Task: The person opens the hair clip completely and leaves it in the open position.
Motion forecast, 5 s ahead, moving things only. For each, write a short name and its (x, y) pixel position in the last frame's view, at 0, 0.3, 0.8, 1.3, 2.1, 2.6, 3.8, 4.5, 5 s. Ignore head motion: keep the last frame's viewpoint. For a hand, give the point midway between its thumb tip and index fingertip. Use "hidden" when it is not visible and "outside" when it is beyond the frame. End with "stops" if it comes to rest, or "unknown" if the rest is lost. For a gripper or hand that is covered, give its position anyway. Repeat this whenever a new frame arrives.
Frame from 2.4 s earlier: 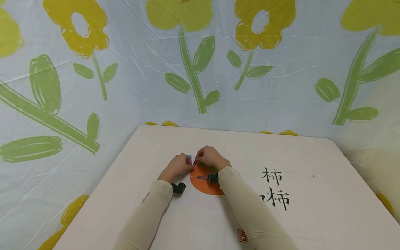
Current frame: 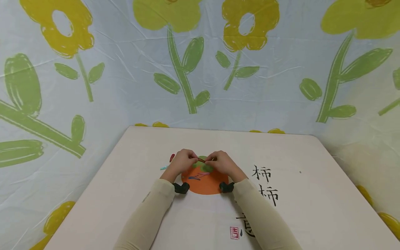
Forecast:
red hair clip: (201, 160) (204, 160) (207, 162) (209, 162) (209, 162) (209, 162) (211, 164) (211, 168) (211, 171)
left hand: (199, 161) (201, 161) (205, 162) (207, 163) (207, 161) (207, 162) (208, 164) (208, 168) (208, 172)
right hand: (206, 164) (208, 164) (211, 164) (213, 164) (214, 164) (214, 164) (215, 165) (215, 169) (216, 171)

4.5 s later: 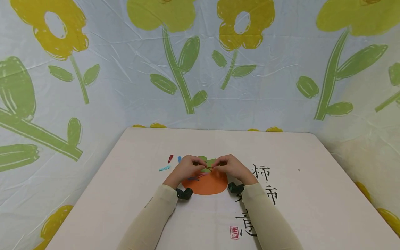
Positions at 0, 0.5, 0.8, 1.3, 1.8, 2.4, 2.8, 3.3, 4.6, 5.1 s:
red hair clip: (209, 168) (209, 171) (209, 173) (210, 175) (210, 176) (210, 176) (210, 176) (210, 176) hidden hidden
left hand: (207, 168) (207, 172) (208, 174) (207, 177) (207, 178) (207, 178) (206, 178) (208, 176) (187, 164) (178, 163)
right hand: (214, 169) (215, 171) (215, 173) (215, 176) (215, 177) (215, 177) (215, 177) (214, 174) (195, 165) (188, 163)

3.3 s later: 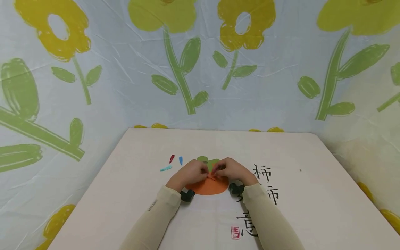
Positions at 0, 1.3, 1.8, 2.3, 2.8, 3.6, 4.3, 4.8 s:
left hand: (209, 177) (188, 165) (179, 163) (171, 164) (166, 166) (161, 171) stops
right hand: (215, 174) (196, 165) (189, 163) (183, 163) (178, 164) (173, 165) (171, 168) (171, 169)

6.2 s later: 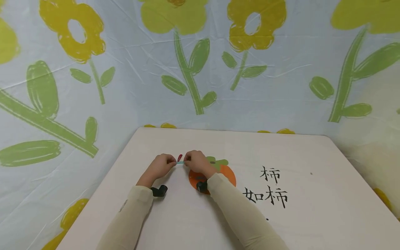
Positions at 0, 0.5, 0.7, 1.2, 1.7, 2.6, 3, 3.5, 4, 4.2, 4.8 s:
light turquoise hair clip: (180, 162) (184, 160) (187, 159) (195, 159) (203, 158) (214, 163) (216, 164) (217, 166) stops
left hand: (176, 165) (182, 161) (184, 160) (193, 161) (201, 160) (212, 164) (215, 165) (215, 167) stops
right hand: (185, 164) (189, 162) (191, 162) (199, 160) (206, 160) (218, 165) (220, 166) (222, 168) stops

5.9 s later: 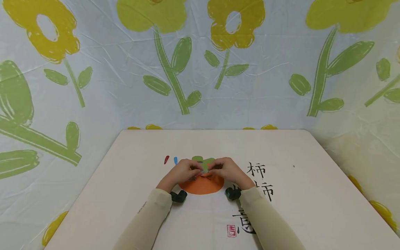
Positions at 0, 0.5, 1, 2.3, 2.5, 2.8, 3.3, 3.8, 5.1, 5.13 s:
left hand: (203, 173) (202, 176) (200, 179) (201, 179) (200, 177) (201, 176) (193, 170) (182, 164) (175, 165) (175, 165)
right hand: (209, 173) (209, 177) (209, 180) (209, 181) (207, 181) (206, 178) (199, 168) (191, 163) (179, 157) (179, 157)

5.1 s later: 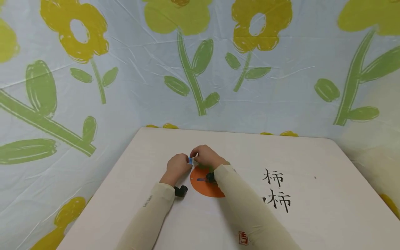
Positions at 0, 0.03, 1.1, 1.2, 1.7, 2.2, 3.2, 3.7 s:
blue hair clip: (191, 160) (190, 160) (191, 162) (191, 162) (191, 162) (191, 162) (196, 158) (201, 157)
left hand: (189, 166) (189, 166) (189, 166) (189, 166) (188, 166) (188, 167) (192, 161) (197, 160)
right hand: (193, 159) (193, 159) (192, 161) (192, 162) (193, 161) (194, 160) (200, 157) (205, 157)

